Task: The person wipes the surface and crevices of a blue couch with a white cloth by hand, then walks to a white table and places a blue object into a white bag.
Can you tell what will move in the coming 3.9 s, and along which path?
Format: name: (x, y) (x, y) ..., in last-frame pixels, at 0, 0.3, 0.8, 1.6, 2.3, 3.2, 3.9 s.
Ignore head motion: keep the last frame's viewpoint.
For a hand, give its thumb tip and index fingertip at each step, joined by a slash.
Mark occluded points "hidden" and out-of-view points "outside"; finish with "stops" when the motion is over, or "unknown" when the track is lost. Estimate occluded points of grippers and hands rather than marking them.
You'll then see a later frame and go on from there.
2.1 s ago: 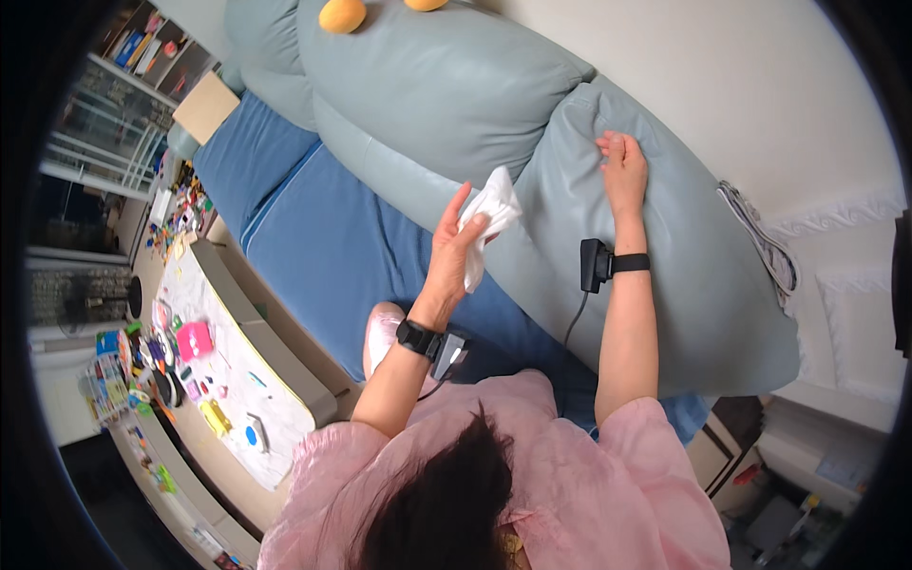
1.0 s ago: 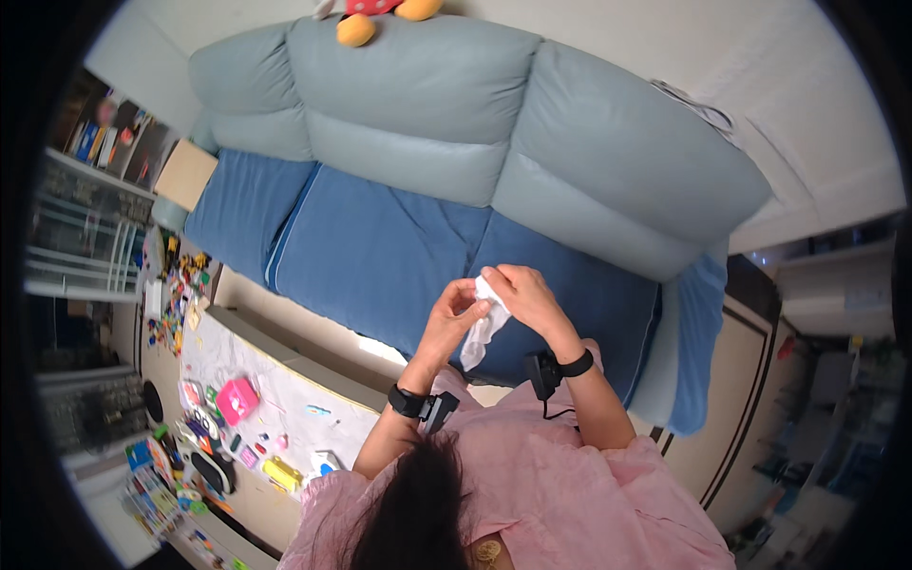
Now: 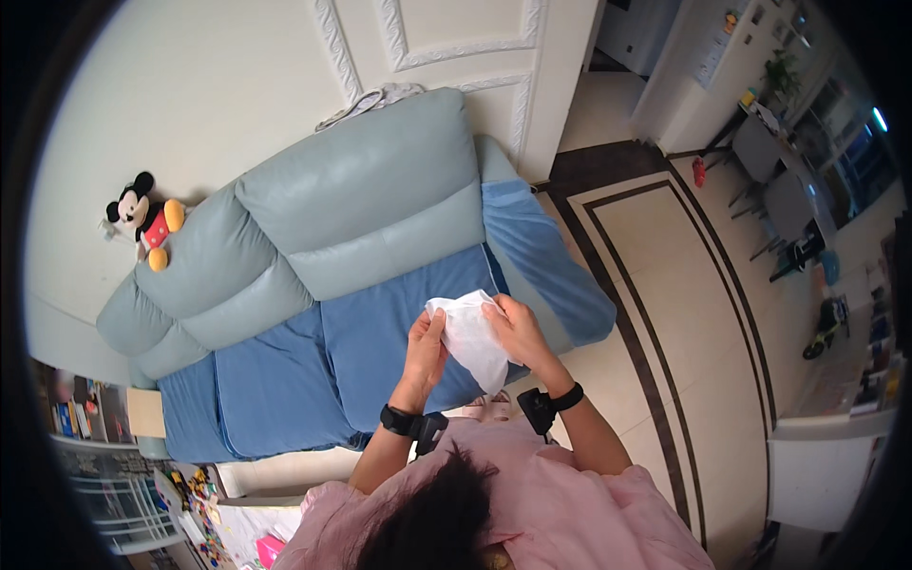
white wet wipe: (473, 335) (511, 315) (620, 295) (731, 250) (766, 232) hidden (770, 292)
left hand: (439, 308)/(449, 308) (470, 299)/(476, 289) (612, 296)/(613, 299) (726, 236)/(721, 241) (769, 231)/(769, 239) (793, 214)/(793, 218) (769, 293)/(772, 290)
right hand: (487, 301)/(488, 308) (533, 286)/(535, 304) (626, 265)/(625, 278) (738, 246)/(734, 246) (785, 239)/(780, 237) (800, 216)/(795, 215) (779, 281)/(773, 286)

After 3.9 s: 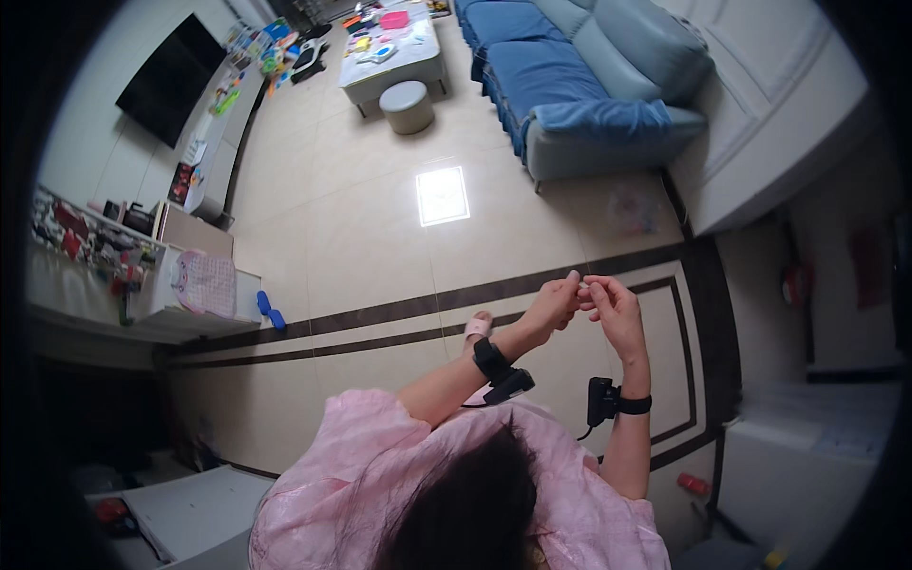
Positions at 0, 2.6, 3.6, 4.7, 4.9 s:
white wipes pack with blue lid: (383, 53) (383, 53) (390, 59) (372, 73) (372, 74)
left hand: (574, 268)/(577, 294) (374, 46)/(378, 48) (389, 63)/(385, 60) (361, 75)/(359, 80) (361, 76)/(360, 78)
right hand: (593, 281)/(585, 280) outside (392, 63)/(396, 65) (370, 81)/(376, 75) (372, 80)/(374, 76)

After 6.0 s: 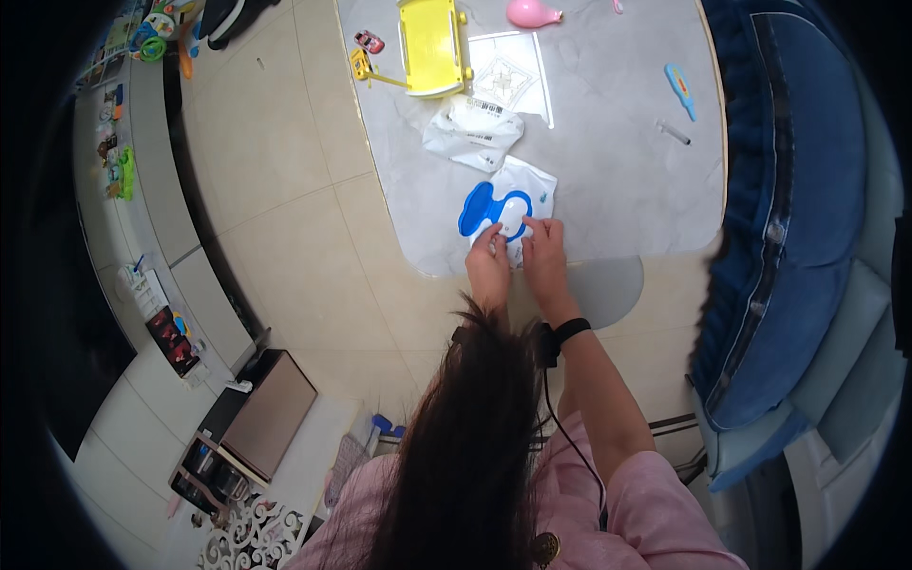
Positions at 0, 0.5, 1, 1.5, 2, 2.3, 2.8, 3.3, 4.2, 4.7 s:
white wet wipe: hidden hidden hidden hidden hidden hidden hidden hidden (467, 250) (526, 272)
left hand: (502, 237)/(499, 223) (502, 238)/(501, 225) (503, 238)/(499, 225) (503, 237)/(501, 231) (505, 237)/(503, 230) (502, 236)/(502, 229) (513, 225)/(510, 217) (516, 214)/(510, 217) (449, 234)/(455, 222) (516, 242)/(521, 230)
right hand: (527, 241)/(529, 221) (527, 229)/(525, 203) (522, 223)/(523, 206) (519, 231)/(523, 205) (519, 228)/(522, 208) (514, 230)/(517, 223) (530, 212)/(536, 210) (524, 216)/(532, 217) (513, 244)/(512, 225) (536, 244)/(525, 221)

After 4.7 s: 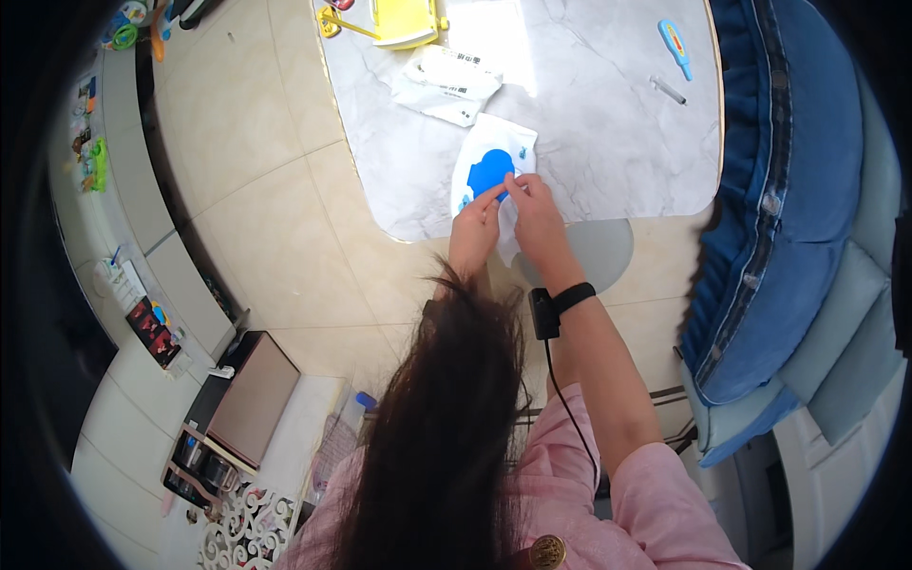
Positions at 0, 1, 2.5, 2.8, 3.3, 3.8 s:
white wet wipe: hidden hidden hidden (687, 519) (703, 501) (719, 445)
white wet wipe: (507, 235) (660, 470) (700, 519) (694, 525) (711, 503) (724, 473)
left hand: (495, 203)/(501, 190) (660, 478)/(663, 449) (715, 513)/(708, 512) (702, 519)/(695, 515) (715, 500)/(711, 499) (729, 440)/(725, 440)
right hand: (517, 205)/(505, 179) (687, 478)/(685, 456) (701, 529)/(697, 521) (697, 531)/(699, 526) (712, 507)/(713, 503) (726, 476)/(725, 472)

